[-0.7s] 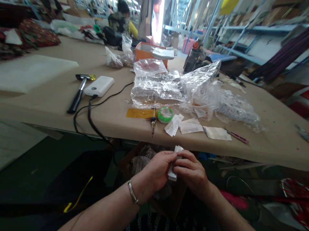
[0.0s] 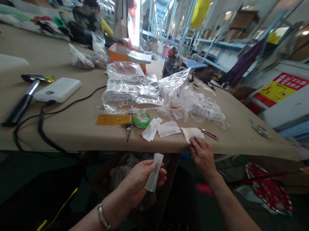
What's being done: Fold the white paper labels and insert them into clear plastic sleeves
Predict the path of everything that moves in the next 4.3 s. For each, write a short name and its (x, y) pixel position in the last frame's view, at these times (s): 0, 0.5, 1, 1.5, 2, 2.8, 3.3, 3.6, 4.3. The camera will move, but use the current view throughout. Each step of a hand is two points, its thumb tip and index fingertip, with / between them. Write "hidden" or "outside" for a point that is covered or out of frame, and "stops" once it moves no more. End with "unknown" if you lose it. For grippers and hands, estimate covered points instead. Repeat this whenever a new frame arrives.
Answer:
white printed label stack: (154, 172) (154, 173) (146, 172) (147, 175) (151, 192) (139, 184) (129, 178) (127, 158) (126, 153)
white printed label: (188, 136) (181, 147) hidden hidden hidden hidden hidden hidden hidden
left hand: (159, 162)/(162, 166) (160, 163)/(163, 166) (153, 164)/(153, 163) (152, 165)/(156, 168) (160, 180)/(161, 189) (146, 170)/(147, 179) (135, 166)/(139, 174) (126, 158)/(131, 158) (123, 149)/(127, 153)
right hand: (191, 147)/(190, 138) (183, 154)/(178, 152) (149, 182)/(143, 181) (160, 167)/(159, 157) (157, 183)/(152, 176) (147, 166)/(145, 155) (134, 161)/(137, 163) (130, 154)/(131, 157) (131, 150)/(131, 152)

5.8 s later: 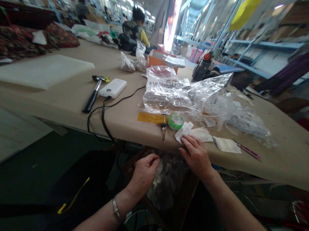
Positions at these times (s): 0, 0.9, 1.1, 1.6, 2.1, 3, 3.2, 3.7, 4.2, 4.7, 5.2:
white printed label stack: (183, 133) (182, 160) (181, 162) (183, 162) (180, 167) (182, 167) (180, 167) (179, 169) (179, 180) (180, 187) (179, 188)
left hand: (161, 160)/(163, 161) (184, 155)/(186, 156) (185, 157)/(186, 157) (188, 157)/(188, 159) (186, 159)/(187, 161) (187, 162)/(187, 164) (182, 162)/(182, 163) (183, 165)/(183, 165) (184, 168)/(188, 173) (190, 179)/(190, 187) (188, 179)/(188, 189)
right hand: (182, 147)/(181, 138) (194, 157)/(193, 146) (199, 150)/(196, 144) (185, 174)/(180, 173) (210, 161)/(215, 147) (184, 184)/(177, 181) (184, 187)/(177, 184) (182, 188)/(174, 186) (185, 168)/(187, 167) (185, 178)/(179, 166) (185, 178)/(181, 162)

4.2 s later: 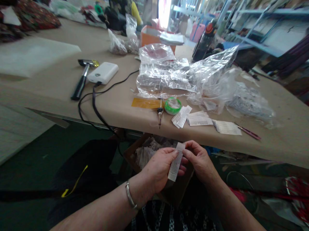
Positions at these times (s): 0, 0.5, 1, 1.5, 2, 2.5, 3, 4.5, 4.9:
white printed label stack: (176, 162) (177, 169) (175, 169) (173, 170) (167, 159) (169, 162) (170, 165) (162, 147) (159, 137)
left hand: (181, 151)/(185, 155) (186, 160)/(187, 168) (184, 161)/(184, 170) (183, 161)/(182, 168) (172, 148)/(175, 148) (175, 151)/(178, 154) (182, 158)/(181, 160) (166, 145)/(169, 155) (158, 135)/(161, 138)
right hand: (182, 151)/(184, 150) (181, 160)/(176, 149) (181, 160)/(178, 146) (180, 158)/(175, 150) (168, 184)/(173, 147) (169, 180)/(176, 147) (173, 156)/(171, 141) (164, 142)/(166, 145) (162, 134)/(162, 136)

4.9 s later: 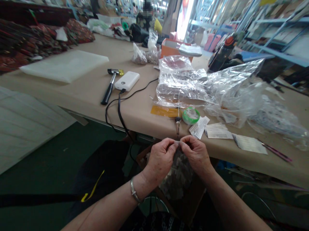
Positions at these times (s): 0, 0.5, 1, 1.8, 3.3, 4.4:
white printed label stack: hidden hidden hidden (200, 128) (197, 164) (199, 170)
left hand: (177, 144)/(179, 147) (176, 139)/(178, 144) (175, 137)/(178, 142) (176, 151)/(178, 152) (204, 155)/(207, 156) (205, 160)/(207, 161)
right hand: (181, 143)/(181, 146) (181, 141)/(180, 143) (180, 138)/(179, 140) (201, 140)/(196, 137) (215, 159)/(210, 157) (245, 155)/(243, 150)

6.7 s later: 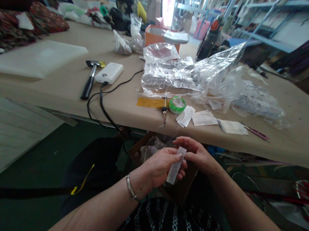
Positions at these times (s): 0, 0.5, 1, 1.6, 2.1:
white printed label stack: (176, 166) (172, 163) (165, 160) (164, 135) (163, 132)
left hand: (187, 155)/(187, 160) (181, 152)/(182, 156) (174, 149)/(175, 155) (163, 134)/(165, 136) (161, 129)/(165, 134)
right hand: (183, 156)/(177, 141) (179, 152)/(175, 144) (171, 146)/(173, 147) (166, 134)/(166, 136) (166, 130)/(166, 132)

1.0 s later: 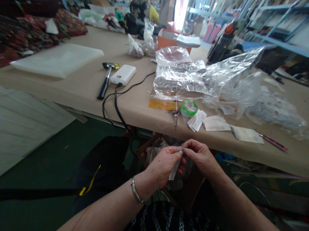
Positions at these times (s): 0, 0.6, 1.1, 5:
white printed label stack: (176, 163) (175, 138) (175, 135) hidden
left hand: (186, 153)/(187, 159) (175, 137)/(177, 140) (173, 132)/(176, 136) unknown
right hand: (182, 150)/(183, 151) (177, 137)/(178, 139) (177, 133)/(177, 134) (193, 116)/(193, 104)

